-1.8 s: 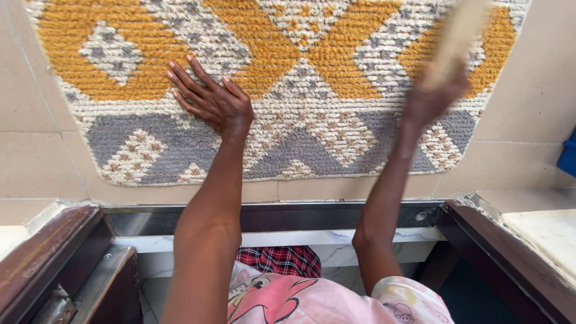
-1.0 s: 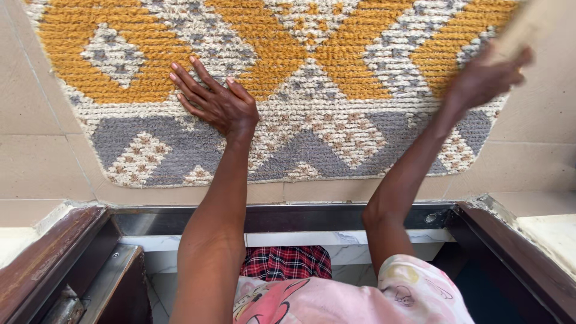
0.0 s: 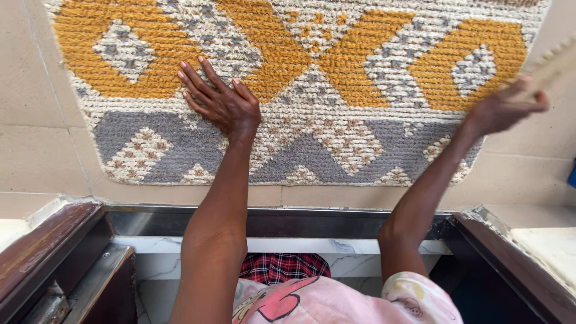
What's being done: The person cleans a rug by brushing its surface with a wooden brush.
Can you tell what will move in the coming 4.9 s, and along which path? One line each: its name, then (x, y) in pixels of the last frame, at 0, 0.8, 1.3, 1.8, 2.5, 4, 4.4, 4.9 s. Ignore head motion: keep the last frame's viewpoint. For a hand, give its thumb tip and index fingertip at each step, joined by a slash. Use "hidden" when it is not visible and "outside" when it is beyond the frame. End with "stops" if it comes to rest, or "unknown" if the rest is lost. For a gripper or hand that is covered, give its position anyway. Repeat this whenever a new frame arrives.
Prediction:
wooden scrub brush: (545, 74) (494, 43) (500, 44) (496, 45) outside outside outside outside
left hand: (234, 80)/(198, 60) (232, 72)/(196, 52) (223, 69)/(188, 51) (238, 11)/outside (249, 23)/outside (250, 24)/outside (247, 25)/outside (250, 19)/outside
right hand: (510, 74)/(541, 81) (442, 82)/(484, 76) (441, 85)/(492, 86) (437, 93)/(490, 90) (344, 22)/outside (442, 8)/outside outside outside

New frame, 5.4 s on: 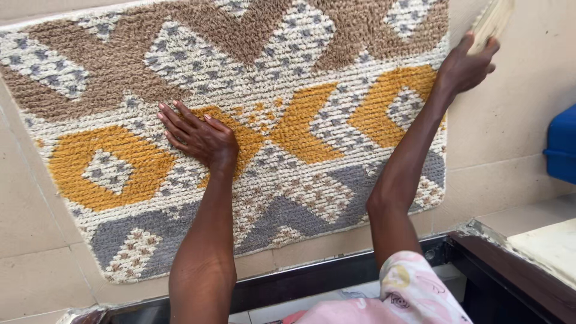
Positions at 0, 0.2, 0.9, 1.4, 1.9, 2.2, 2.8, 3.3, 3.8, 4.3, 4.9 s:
wooden scrub brush: (489, 27) (303, 44) (407, 95) (371, 102) (383, 101) (381, 95) (379, 96) (268, 179) (265, 182) (265, 182) (307, 179)
left hand: (207, 118)/(172, 104) (205, 119)/(171, 105) (202, 112)/(171, 100) (200, 101)/(173, 91) (181, 204)/(152, 203) (218, 208)/(191, 196) (235, 199)/(210, 186) (234, 196)/(209, 183) (232, 197)/(208, 184) (234, 195)/(210, 183) (319, 186)/(281, 174)
right hand: (459, 33)/(486, 32) (301, 82)/(317, 63) (388, 123)/(410, 112) (354, 135)/(382, 122) (363, 122)/(395, 115) (362, 118)/(394, 111) (363, 127)/(391, 114) (283, 205)/(295, 191) (360, 157)/(385, 146) stops

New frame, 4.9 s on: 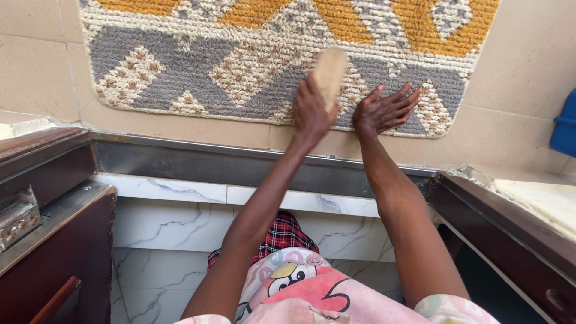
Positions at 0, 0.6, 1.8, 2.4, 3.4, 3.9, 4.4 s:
wooden scrub brush: (327, 86) (290, 90) (184, 38) (185, 45) (326, 56) (249, 33) (179, 39)
left hand: (334, 102)/(302, 72) (299, 105)/(267, 74) (204, 54)/(154, 27) (204, 58)/(155, 30) (333, 68)/(301, 39) (270, 50)/(225, 23) (209, 43)/(153, 33)

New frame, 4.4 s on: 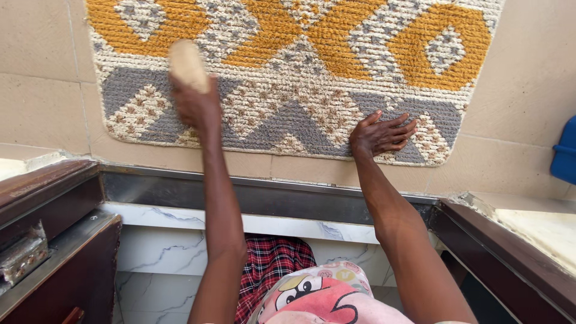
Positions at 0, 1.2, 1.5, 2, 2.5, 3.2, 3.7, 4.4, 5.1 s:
wooden scrub brush: (192, 76) (360, 88) (216, 64) (332, 71) (183, 57) (258, 77) (258, 77) (258, 77) (231, 64)
left hand: (218, 78)/(169, 72) (371, 91)/(336, 64) (235, 70)/(192, 57) (343, 76)/(308, 53) (195, 46)/(166, 51) (193, 103)/(168, 96) (194, 102)/(160, 101) (198, 104)/(163, 102) (196, 104)/(165, 102)
right hand: (379, 110)/(409, 114) (379, 109)/(408, 114) (380, 111)/(411, 115) (379, 113)/(411, 116) (379, 113)/(410, 116) (383, 106)/(412, 109) (385, 106)/(412, 109) (261, 96)/(298, 80) (229, 80)/(242, 53)

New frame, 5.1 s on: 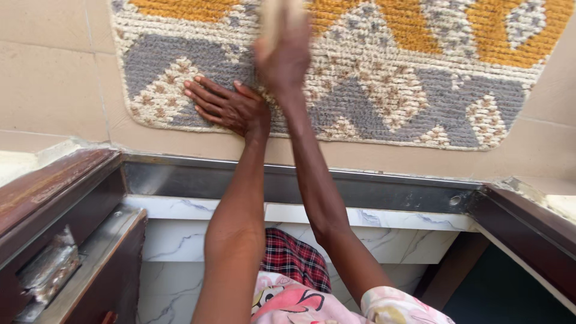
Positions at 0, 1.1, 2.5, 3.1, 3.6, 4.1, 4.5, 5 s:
wooden scrub brush: (279, 27) (441, 34) outside (446, 64) (448, 68) (458, 67) (459, 67) (456, 63)
left hand: (231, 77)/(194, 74) (230, 77)/(192, 73) (228, 81)/(186, 75) (226, 74)/(186, 70) (228, 72)/(189, 71) outside outside outside
right hand: (270, 47)/(292, 11) (399, 31)/(439, 29) (291, 12)/outside (404, 84)/(441, 70) (392, 86)/(431, 82) (396, 90)/(439, 82) (397, 90)/(440, 82) (396, 91)/(435, 83)

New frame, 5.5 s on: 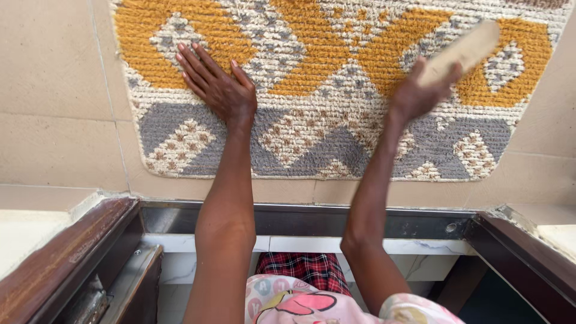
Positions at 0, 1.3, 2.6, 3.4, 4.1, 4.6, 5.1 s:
wooden scrub brush: (457, 58) (515, 13) outside outside outside (33, 33) (292, 71)
left hand: (231, 60)/(194, 45) (234, 67)/(192, 51) (233, 66)/(192, 48) (231, 66)/(188, 48) (226, 68)/(182, 53) (224, 67)/(182, 53) (222, 64)/(178, 48)
right hand: (416, 62)/(457, 59) (479, 19)/(509, 33) outside outside outside (80, 65)/(59, 9) (283, 106)/(319, 81)

